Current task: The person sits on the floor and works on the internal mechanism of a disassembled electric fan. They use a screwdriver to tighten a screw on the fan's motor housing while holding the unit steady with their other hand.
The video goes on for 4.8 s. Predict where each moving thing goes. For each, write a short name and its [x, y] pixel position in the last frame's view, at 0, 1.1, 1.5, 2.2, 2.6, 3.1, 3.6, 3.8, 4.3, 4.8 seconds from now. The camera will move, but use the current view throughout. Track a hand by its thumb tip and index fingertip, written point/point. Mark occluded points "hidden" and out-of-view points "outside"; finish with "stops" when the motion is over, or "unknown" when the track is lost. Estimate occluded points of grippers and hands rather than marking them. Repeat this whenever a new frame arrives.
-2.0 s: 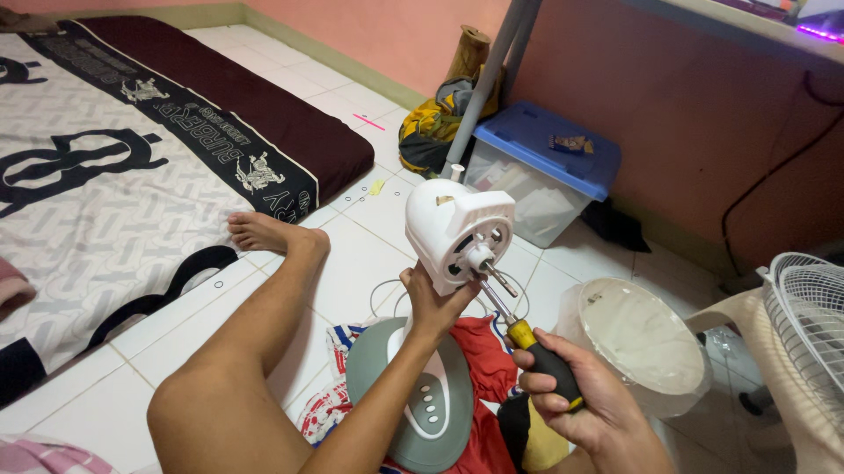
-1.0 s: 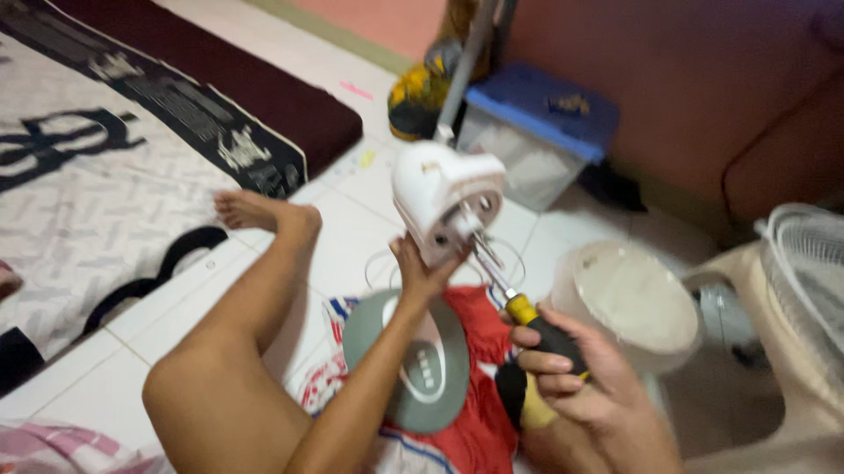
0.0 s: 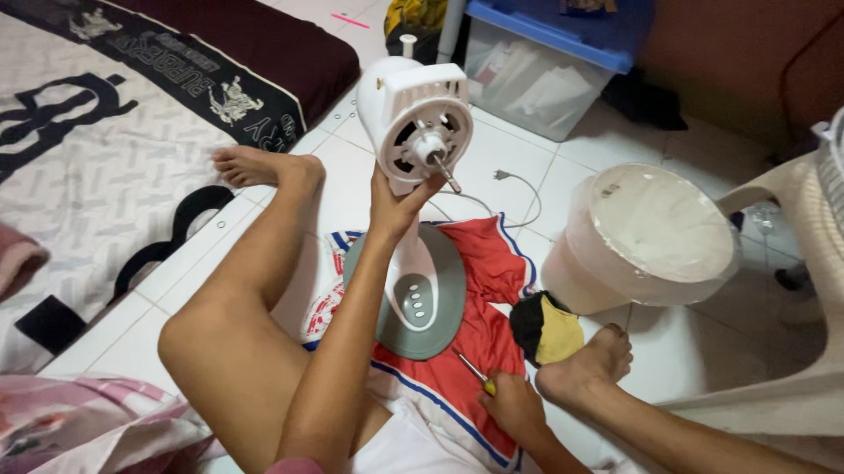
black and yellow screwdriver: [489, 387] [502, 377] [529, 268] [528, 262] [526, 274] [535, 274] [534, 274] [535, 276] [599, 349] [629, 293]
small metal screw: hidden hidden hidden hidden hidden hidden hidden hidden [641, 292] [730, 77]
left hand: [440, 179]/[413, 146] [426, 239]/[343, 203] [500, 264]/[508, 253] [485, 247]/[491, 254] [448, 196]/[458, 191] [466, 184]/[472, 181] [472, 187]/[483, 182] [481, 190]/[492, 185] [658, 330]/[681, 308] [681, 121]/[705, 107]
right hand: [481, 396]/[489, 381] [495, 390]/[498, 390] [510, 268]/[506, 264] [509, 263]/[515, 248] [525, 284]/[531, 247] [537, 286]/[536, 253] [536, 286]/[530, 253] [545, 283]/[530, 266] [634, 380]/[590, 288] [678, 320]/[615, 292]

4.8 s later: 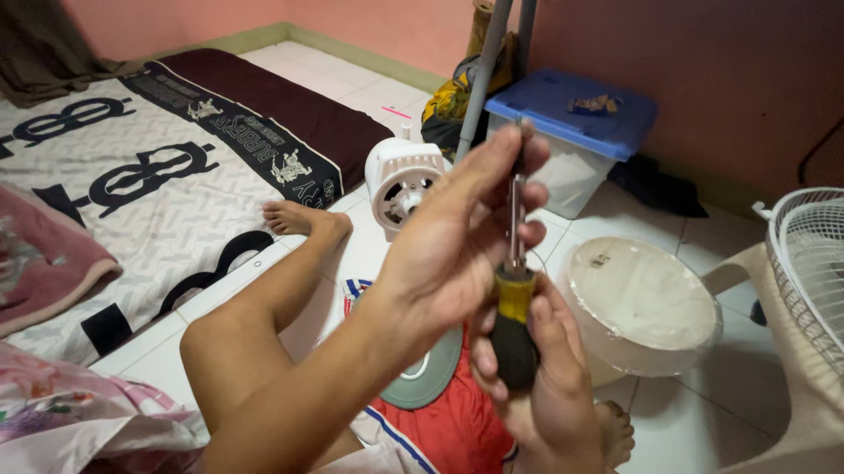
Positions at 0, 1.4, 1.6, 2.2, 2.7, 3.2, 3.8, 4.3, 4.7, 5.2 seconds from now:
black and yellow screwdriver: [514, 283] [470, 260] [467, 259] [467, 248] [466, 249] [461, 249] [467, 237] [472, 234] [462, 229] [460, 229]
small metal screw: [521, 122] [434, 200] [431, 199] [433, 194] hidden hidden hidden hidden hidden hidden
left hand: [493, 146]/[517, 141] [430, 204]/[440, 200] [429, 204]/[438, 200] [432, 213]/[445, 205] [448, 230]/[459, 223] [446, 230]/[457, 224] [451, 230]/[468, 214] [460, 233]/[464, 214] [445, 227]/[467, 211] [465, 217]/[463, 216]
right hand: [545, 303]/[509, 285] [469, 296]/[485, 259] [467, 294]/[482, 257] [469, 281]/[488, 249] [499, 265]/[483, 273] [465, 304]/[491, 268] [476, 281]/[503, 266] [511, 257]/[522, 268] [481, 275]/[502, 287] [473, 283]/[501, 272]

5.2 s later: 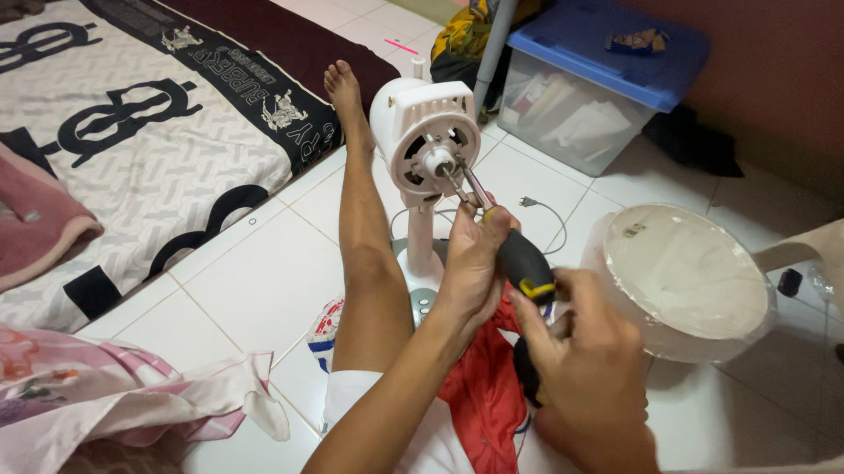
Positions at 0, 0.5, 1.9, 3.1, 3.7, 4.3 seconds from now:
left hand: [501, 203]/[495, 198] [496, 212]/[492, 191] [489, 224]/[500, 197] [490, 227]/[484, 191] [496, 221]/[469, 171] [493, 215]/[493, 202]
right hand: [518, 299]/[551, 283] [523, 301]/[562, 270] [535, 278]/[546, 291] [548, 273]/[536, 305] [532, 274]/[551, 272] [538, 269]/[564, 264]

